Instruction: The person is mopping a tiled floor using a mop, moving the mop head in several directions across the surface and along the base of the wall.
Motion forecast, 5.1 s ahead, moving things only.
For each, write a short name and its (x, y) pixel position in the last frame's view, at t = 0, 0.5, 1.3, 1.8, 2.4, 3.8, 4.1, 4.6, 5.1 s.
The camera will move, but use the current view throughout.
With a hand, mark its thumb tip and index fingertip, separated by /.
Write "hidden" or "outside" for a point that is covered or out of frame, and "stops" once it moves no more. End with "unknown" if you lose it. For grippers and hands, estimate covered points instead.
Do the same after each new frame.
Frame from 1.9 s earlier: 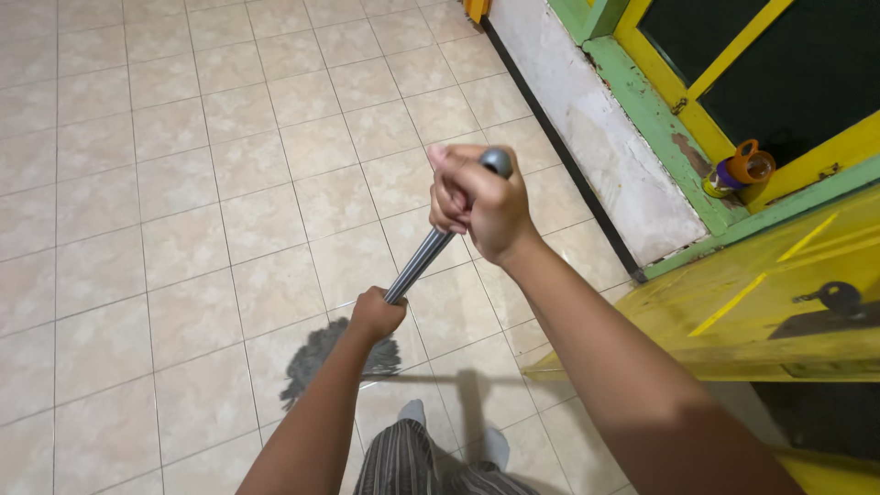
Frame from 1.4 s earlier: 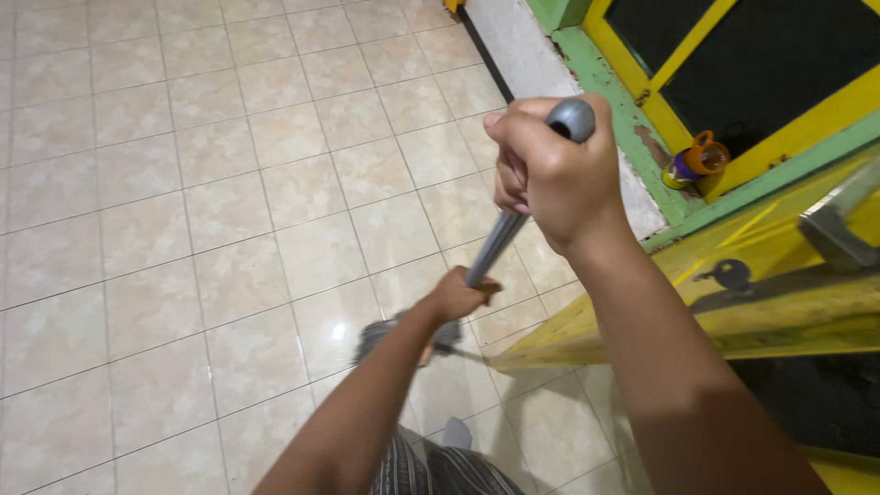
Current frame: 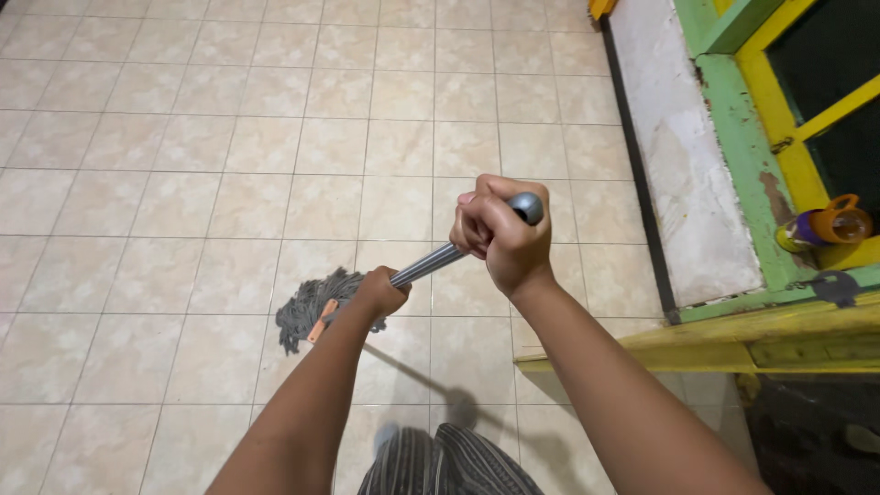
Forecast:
grey string mop with grey handle: (407, 275) (513, 302) (405, 312) (496, 347) (484, 363) (439, 356) (394, 351) (377, 376) (386, 378)
left hand: (410, 286)/(406, 290) (526, 322)/(520, 330) (418, 314)/(407, 325) (502, 351)/(492, 359) (493, 362)/(478, 366) (451, 350)/(441, 357) (417, 334)/(407, 342) (407, 358)/(407, 364) (407, 348)/(406, 364)
right hand: (471, 199)/(501, 233) (513, 193)/(535, 241) (454, 245)/(478, 276) (567, 271)/(567, 313) (540, 316)/(566, 348) (482, 314)/(482, 343) (400, 365)/(433, 385) (354, 399)/(360, 410) (366, 408)/(386, 426)

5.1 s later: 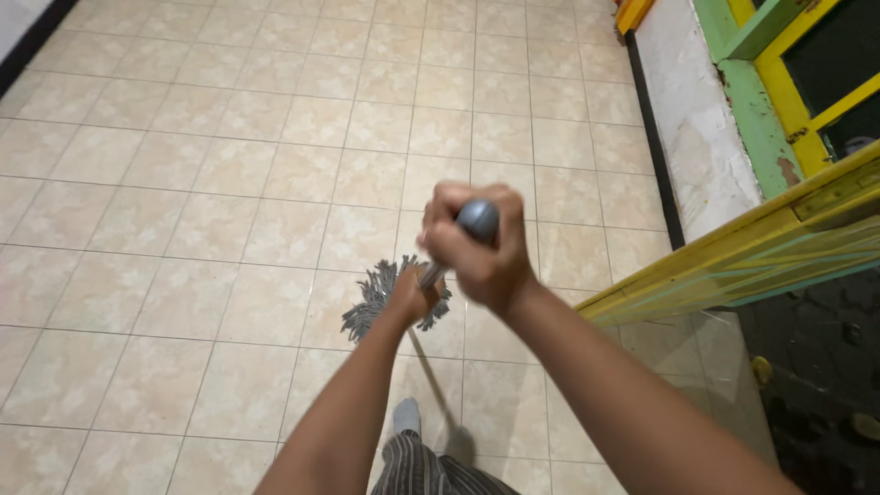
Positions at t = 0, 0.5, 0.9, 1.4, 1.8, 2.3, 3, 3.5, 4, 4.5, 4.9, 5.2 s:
grey string mop with grey handle: (430, 276) (461, 265) (512, 286) (397, 238) (324, 236) (413, 212) (389, 211) (321, 225) (409, 197) (401, 168) (313, 160) (329, 165)
left hand: (440, 278)/(438, 293) (467, 270)/(462, 275) (533, 293)/(534, 292) (421, 266)/(407, 276) (343, 253)/(334, 258) (435, 240)/(439, 244) (403, 235)/(409, 236) (340, 244)/(345, 238) (441, 225)/(448, 225) (423, 210)/(426, 216) (329, 196)/(329, 200) (343, 201)/(357, 202)
right hand: (441, 232)/(456, 249) (518, 224)/(529, 248) (497, 225)/(519, 244) (396, 121)/(418, 134) (355, 165)/(366, 175) (414, 94)/(419, 124) (382, 99)/(392, 118) (341, 150)/(358, 161) (368, 79)/(373, 101) (373, 46)/(381, 56) (325, 68)/(338, 76) (352, 66)/(361, 77)

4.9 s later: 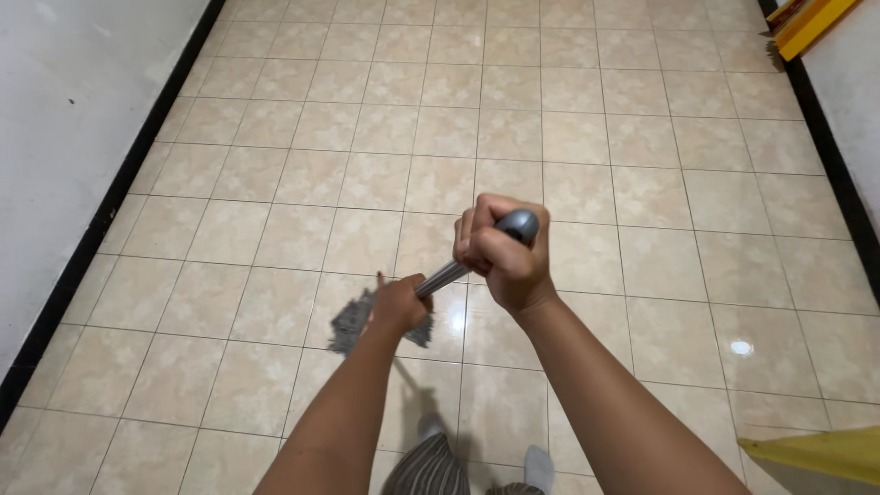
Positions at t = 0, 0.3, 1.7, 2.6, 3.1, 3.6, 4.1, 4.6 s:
grey string mop with grey handle: (429, 286) (442, 285) (420, 271) (539, 321) (426, 306) (460, 325) (570, 386) (474, 371)
left hand: (427, 296)/(426, 298) (438, 295)/(453, 297) (424, 282)/(418, 287) (554, 330)/(538, 338) (429, 316)/(417, 324) (469, 335)/(454, 341) (589, 358)/(591, 345) (474, 360)/(458, 369)
right hand: (485, 238)/(500, 250) (512, 229)/(524, 245) (475, 217)/(486, 232) (570, 207)/(535, 259) (531, 194)/(498, 245) (578, 225)/(551, 279) (598, 284)/(588, 338) (603, 300)/(562, 342)

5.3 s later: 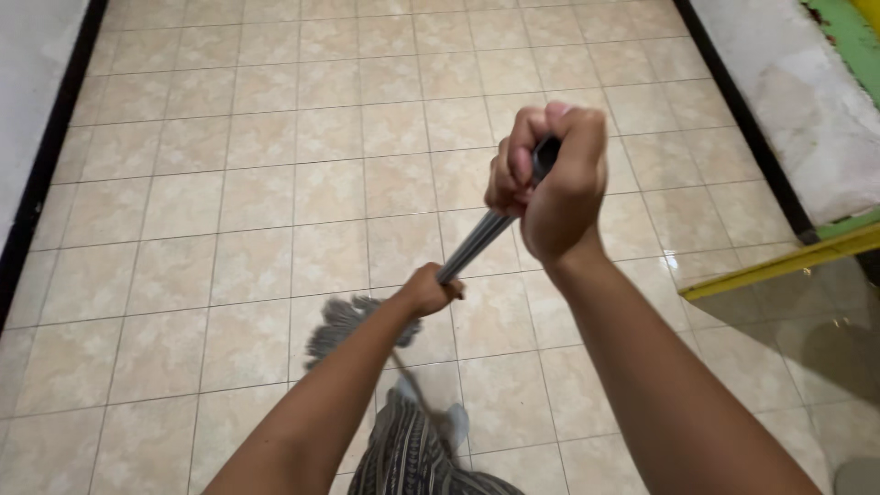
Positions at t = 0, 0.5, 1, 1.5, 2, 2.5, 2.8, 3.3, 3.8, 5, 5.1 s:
grey string mop with grey handle: (451, 269) (495, 302) (359, 281) (354, 268) (422, 249) (325, 245) (289, 248) (412, 235) (369, 213) (297, 170) (316, 172)
left hand: (461, 282)/(459, 293) (527, 304)/(526, 305) (377, 298)/(364, 307) (379, 278)/(376, 289) (468, 256)/(466, 258) (360, 259)/(355, 265) (319, 259)/(314, 263) (452, 253)/(452, 263) (418, 233)/(416, 223) (361, 199)/(359, 218) (378, 198)/(378, 212)
right hand: (565, 105)/(541, 172) (471, 169)/(475, 231) (415, 135)/(399, 187) (397, 110)/(391, 172) (361, 116)/(383, 171) (315, 105)/(320, 165) (296, 145)/(306, 196) (380, 98)/(387, 164) (295, 81)/(325, 135) outside/(226, 47) (199, 7)/(229, 78)

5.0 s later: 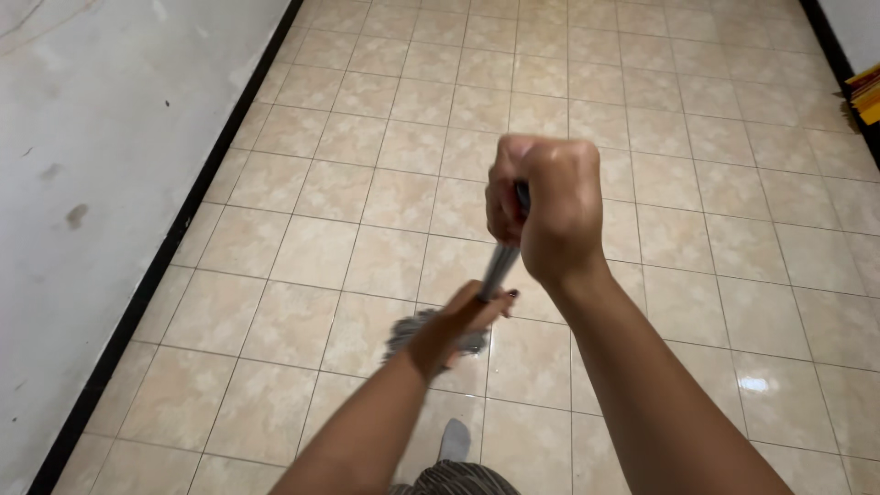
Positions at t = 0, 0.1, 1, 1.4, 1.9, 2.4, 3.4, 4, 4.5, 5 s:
grey string mop with grey handle: (491, 283) (511, 292) (394, 246) (387, 256) (509, 253) (474, 237) (468, 244) (442, 241) (395, 276) (509, 301)
left hand: (515, 299)/(505, 315) (536, 304)/(528, 315) (407, 257)/(402, 265) (392, 270)/(390, 274) (530, 274)/(522, 290) (494, 258)/(481, 270) (493, 268)/(479, 281) (455, 261)/(445, 268) (401, 296)/(389, 301) (525, 322)/(508, 329)
right hand: (530, 149)/(531, 212) (527, 178)/(519, 238) (427, 166)/(425, 205) (451, 169)/(446, 206) (539, 131)/(525, 178) (512, 103)/(511, 154) (492, 124)/(485, 174) (482, 114)/(480, 159) (470, 194)/(461, 226) (580, 184)/(561, 237)

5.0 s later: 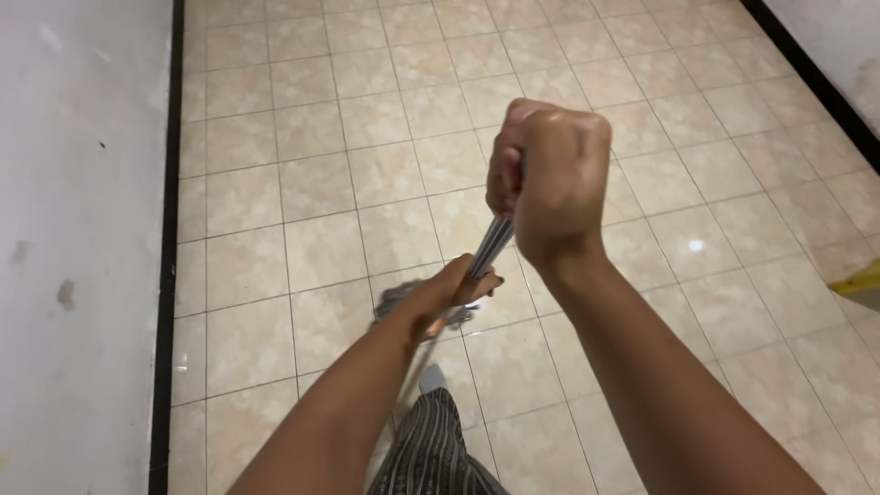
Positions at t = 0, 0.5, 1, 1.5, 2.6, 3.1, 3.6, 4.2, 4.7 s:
grey string mop with grey handle: (480, 265) (445, 300) (341, 328) (425, 315) (250, 300) (289, 278) (403, 251) (311, 243) (296, 241)
left hand: (498, 282)/(483, 293) (462, 306)/(444, 318) (357, 327)/(346, 338) (447, 317)/(440, 327) (295, 306)/(283, 317) (331, 285)/(320, 304) (448, 256)/(443, 267) (351, 251)/(347, 259) (341, 246)/(332, 267)
right hand: (536, 120)/(526, 185) (487, 154)/(486, 220) (409, 253)/(405, 291) (454, 204)/(458, 273) (190, 202)/(220, 248) (272, 156)/(287, 204) (337, 181)/(351, 221) (289, 153)/(312, 192) (283, 127)/(293, 175)

